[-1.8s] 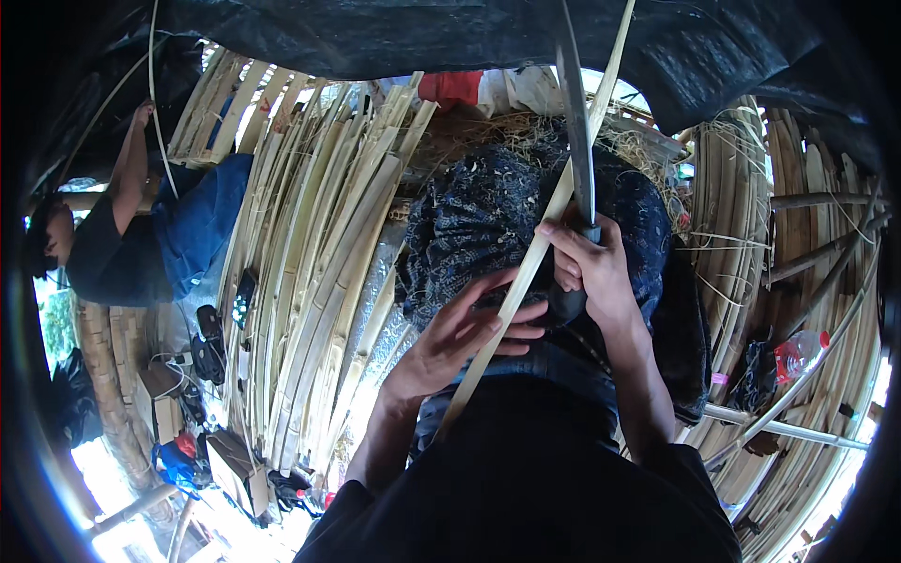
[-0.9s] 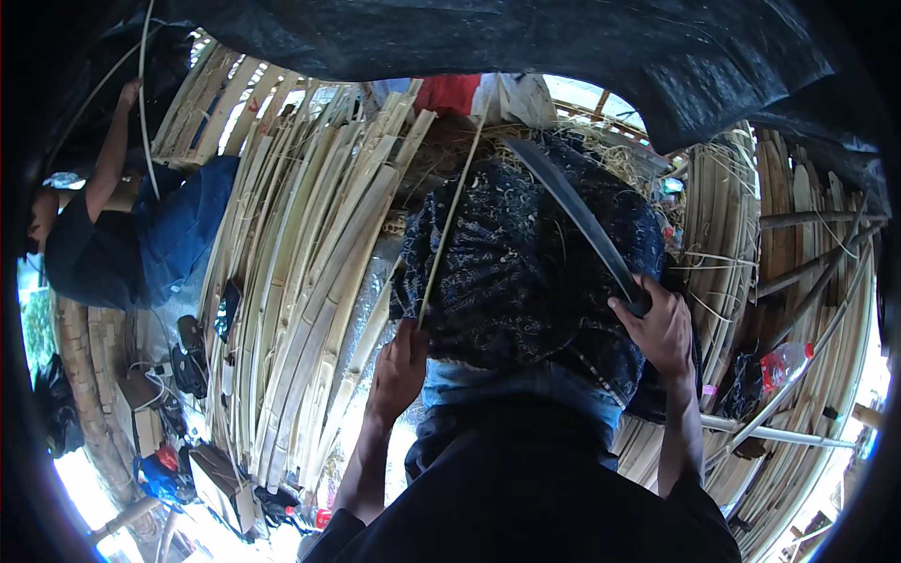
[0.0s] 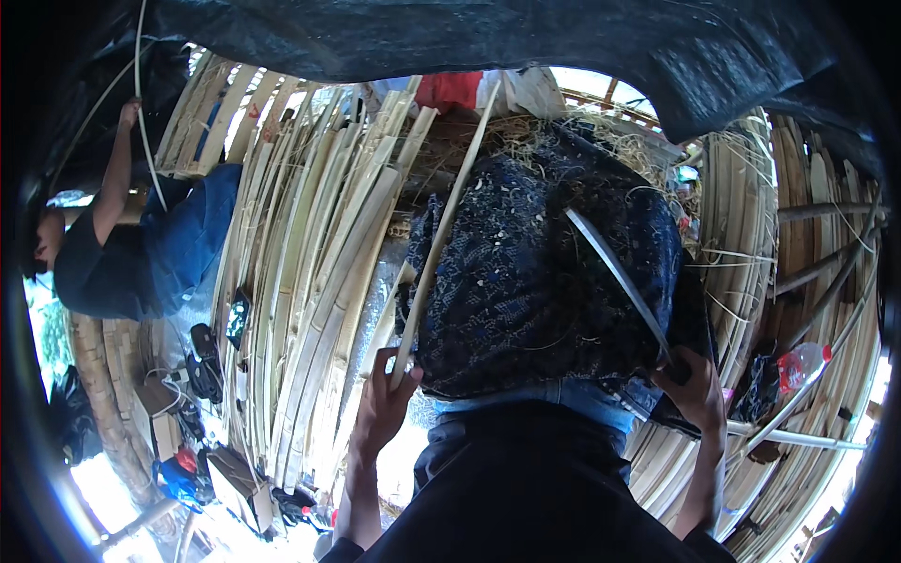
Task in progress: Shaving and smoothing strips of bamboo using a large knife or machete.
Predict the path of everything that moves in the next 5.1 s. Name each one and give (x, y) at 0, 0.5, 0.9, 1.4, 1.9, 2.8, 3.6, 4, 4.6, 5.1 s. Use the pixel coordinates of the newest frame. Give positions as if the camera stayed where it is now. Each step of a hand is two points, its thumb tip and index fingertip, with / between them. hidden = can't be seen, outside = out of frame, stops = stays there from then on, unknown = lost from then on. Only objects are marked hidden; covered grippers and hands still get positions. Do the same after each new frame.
large machete with dark handle: (626, 284) (513, 238) (434, 269) (418, 291) (521, 173) (461, 266) (484, 241) (452, 296) (510, 218) (565, 176)
long thin pale bamboo strip: (439, 242) (514, 227) (521, 211) (520, 221) (525, 228) (569, 226) (564, 208) (559, 206) (550, 210) (554, 217)
left hand: (414, 369)/(401, 357) (458, 329)/(457, 332) (462, 322)/(464, 301) (471, 329)/(466, 311) (458, 361)/(458, 363) (487, 353)/(486, 364) (468, 357)/(475, 363) (472, 347)/(474, 364) (453, 370)/(453, 382) (456, 370)/(456, 382)
right hand: (658, 373)/(672, 357) (561, 328)/(590, 300) (488, 321)/(515, 304) (493, 331)/(529, 313) (566, 242)/(606, 235) (550, 315)/(595, 304) (560, 304)/(602, 289) (534, 343)/(571, 320) (568, 292)/(606, 285) (613, 254)/(640, 267)

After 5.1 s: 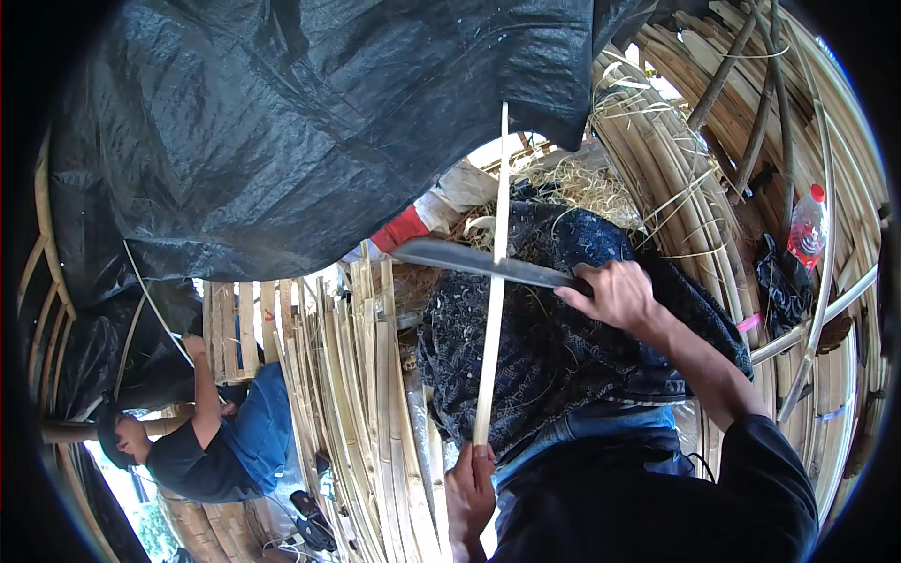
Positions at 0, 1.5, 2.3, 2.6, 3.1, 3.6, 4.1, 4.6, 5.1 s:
large machete with dark handle: (486, 263) (560, 184) (556, 176) (539, 185) (513, 208) (499, 217) (487, 206) (421, 221) (466, 197)
long thin pale bamboo strip: (496, 298) (477, 288) (382, 337) (237, 340) (247, 271) (260, 277) (269, 301) (398, 254) (444, 305)
left hand: (479, 448)/(489, 457) (478, 444)/(497, 455) (352, 483)/(345, 481) (336, 481)/(344, 471) (343, 400)/(356, 402) (350, 402)/(388, 395) (354, 426)/(380, 398) (441, 426)/(458, 401) (467, 428)/(474, 396)
right hand: (557, 294)/(594, 285) (605, 257)/(615, 278) (581, 248)/(590, 266) (566, 252)/(584, 270) (554, 272)/(576, 289) (548, 284)/(571, 291) (543, 299)/(563, 294) (515, 350)/(516, 329) (503, 368)/(488, 332)

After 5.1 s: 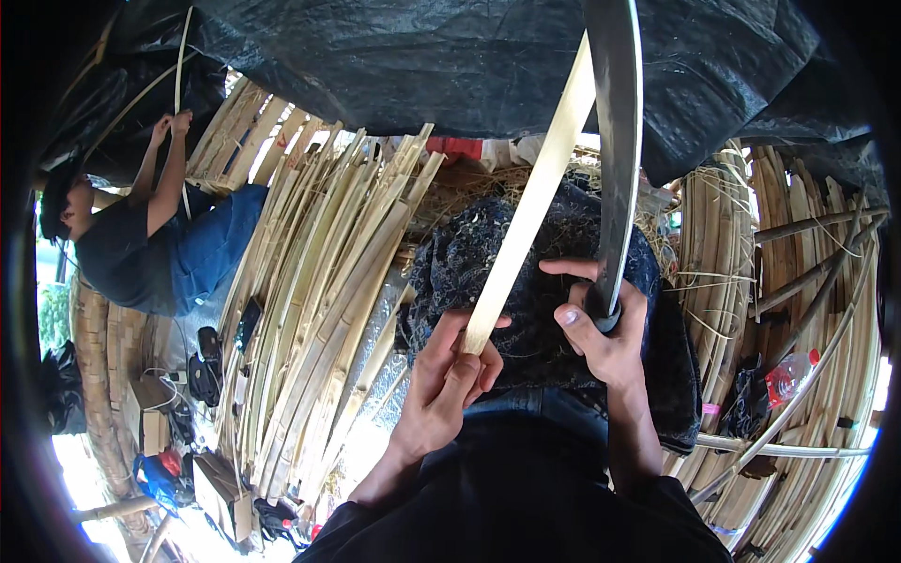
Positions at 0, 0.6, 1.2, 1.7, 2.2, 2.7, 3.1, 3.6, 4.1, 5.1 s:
large machete with dark handle: (618, 148) (588, 180) (743, 176) (421, 145) (764, 22) (724, 124) (710, 226) (666, 228) (436, 307) (456, 272)
long thin pale bamboo strip: (528, 218) (575, 259) (384, 295) (354, 220) outside (637, 170) (533, 369) (444, 308) (514, 271) (507, 273)
left hand: (473, 348)/(498, 320) (496, 364)/(503, 368) (366, 322)/(334, 311) (333, 239)/(311, 202) (506, 116)/(460, 12) (474, 292)/(479, 302) (356, 453)/(370, 453) (368, 408)/(378, 406) (465, 349)/(473, 347) (475, 354)/(477, 350)
right hand: (548, 308)/(549, 269) (534, 302)/(537, 291) (624, 277)/(637, 232) (563, 250)/(571, 222) (624, 78)/(635, 96) (628, 197)/(622, 155) (698, 254)/(667, 230) (647, 275)/(624, 258) (508, 352)/(528, 330) (512, 323)/(552, 317)

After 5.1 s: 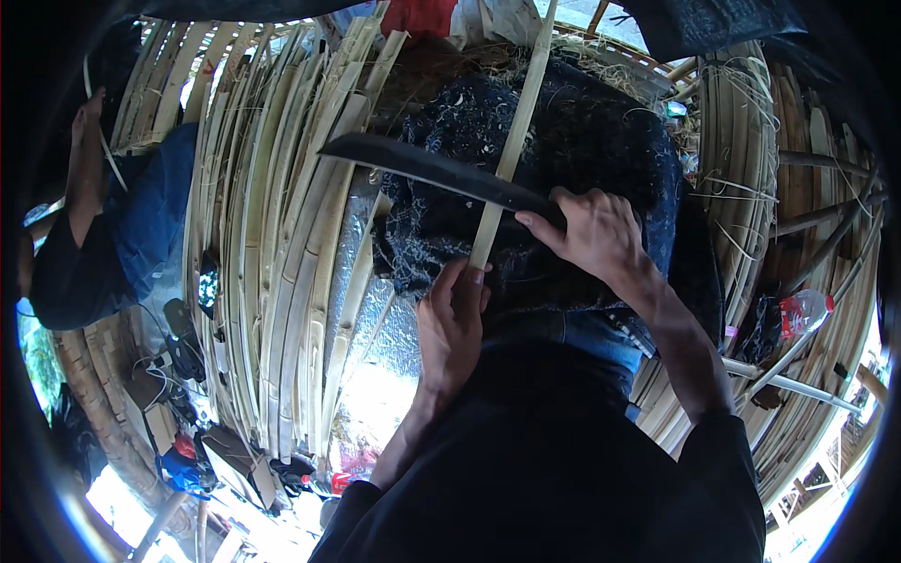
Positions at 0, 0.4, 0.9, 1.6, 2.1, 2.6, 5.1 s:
large machete with dark handle: (439, 172) (458, 158) (421, 252) (419, 210) (482, 129) (426, 164) (400, 260)
long thin pale bamboo strip: (507, 169) (510, 161) (505, 174) (503, 161) (480, 195) (478, 185) (478, 236)
left hand: (477, 273)/(477, 267) (474, 280)/(477, 272) (474, 276)/(476, 267) (474, 266)/(475, 258) (450, 318)/(455, 313) (450, 304)/(468, 274) (456, 299)/(462, 310)
right hand: (518, 230)/(565, 221) (532, 224)/(577, 216) (512, 271)/(555, 251) (516, 254)/(558, 238) (530, 194)/(571, 197) (493, 217)/(530, 216) (476, 290)/(512, 261)

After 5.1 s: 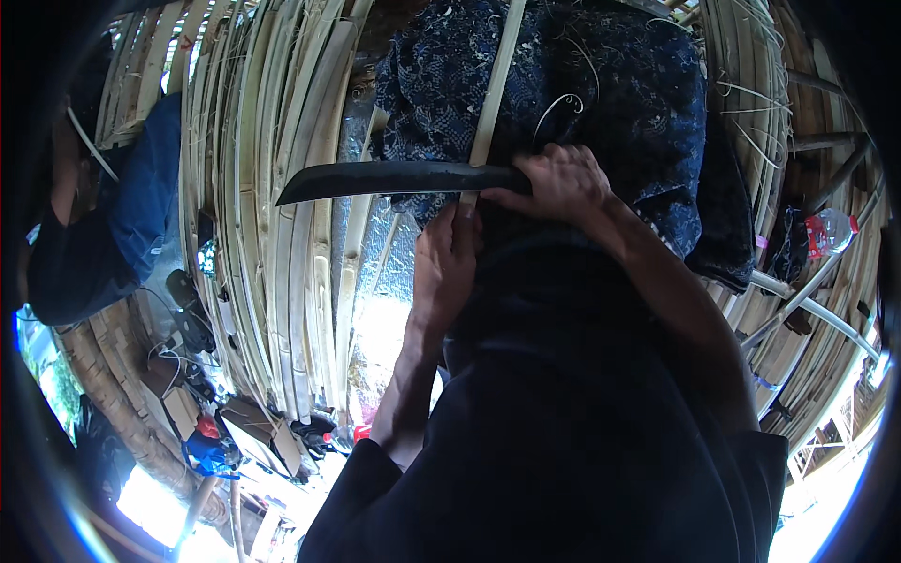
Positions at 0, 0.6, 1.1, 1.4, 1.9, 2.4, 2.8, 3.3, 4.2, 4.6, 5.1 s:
large machete with dark handle: (401, 177) (401, 169) (401, 140) (402, 150) (405, 146) (399, 138) (401, 78) (404, 96) (399, 138) (426, 66) (428, 26)
long thin pale bamboo strip: (483, 138) (452, 181) (427, 200) (427, 198) (431, 154) (436, 124) (435, 115) (452, 117) (459, 84) (473, 73) (474, 59)
left hand: (466, 207)/(473, 221) (435, 282)/(447, 301) (406, 348)/(416, 358) (422, 280)/(432, 291) (418, 201)/(413, 197) (427, 163)/(424, 141) (445, 165)/(438, 154) (446, 141)/(460, 163) (456, 175)/(460, 195) (464, 190)/(463, 200) (467, 204)/(463, 221)
right hand: (486, 198)/(523, 169) (491, 190)/(529, 160) (490, 172)/(537, 154) (492, 179)/(540, 159) (489, 178)/(535, 165) (497, 180)/(533, 152) (520, 147)/(548, 130) (486, 131)/(526, 115) (495, 124)/(539, 106) (516, 101)/(556, 83) (539, 72)/(573, 65)

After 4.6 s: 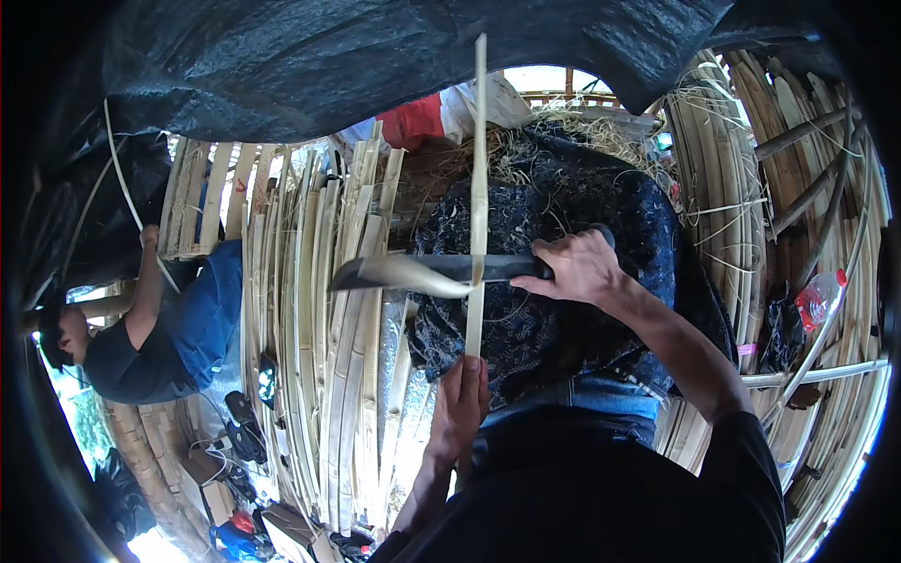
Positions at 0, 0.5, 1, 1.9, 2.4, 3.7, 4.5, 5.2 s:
large machete with dark handle: (439, 270) (437, 231) (420, 285) (423, 306) (427, 286) (429, 308) (431, 323) (429, 265)
long thin pale bamboo strip: (477, 267) (477, 256) (481, 254) (475, 289) (474, 323) (467, 337) (467, 300) (483, 272)
left hand: (477, 367)/(477, 374) (479, 379)/(477, 391) (480, 364)/(480, 377) (469, 387)/(474, 395) (465, 410)/(478, 425) (462, 421)/(475, 439) (465, 411)/(476, 428) (476, 398)/(488, 418)
right hand: (509, 296)/(543, 267) (527, 263)/(556, 246) (503, 304)/(538, 284) (496, 322)/(528, 301) (496, 309)/(525, 292) (503, 317)/(526, 290) (498, 337)/(530, 311) (509, 274)/(551, 248)

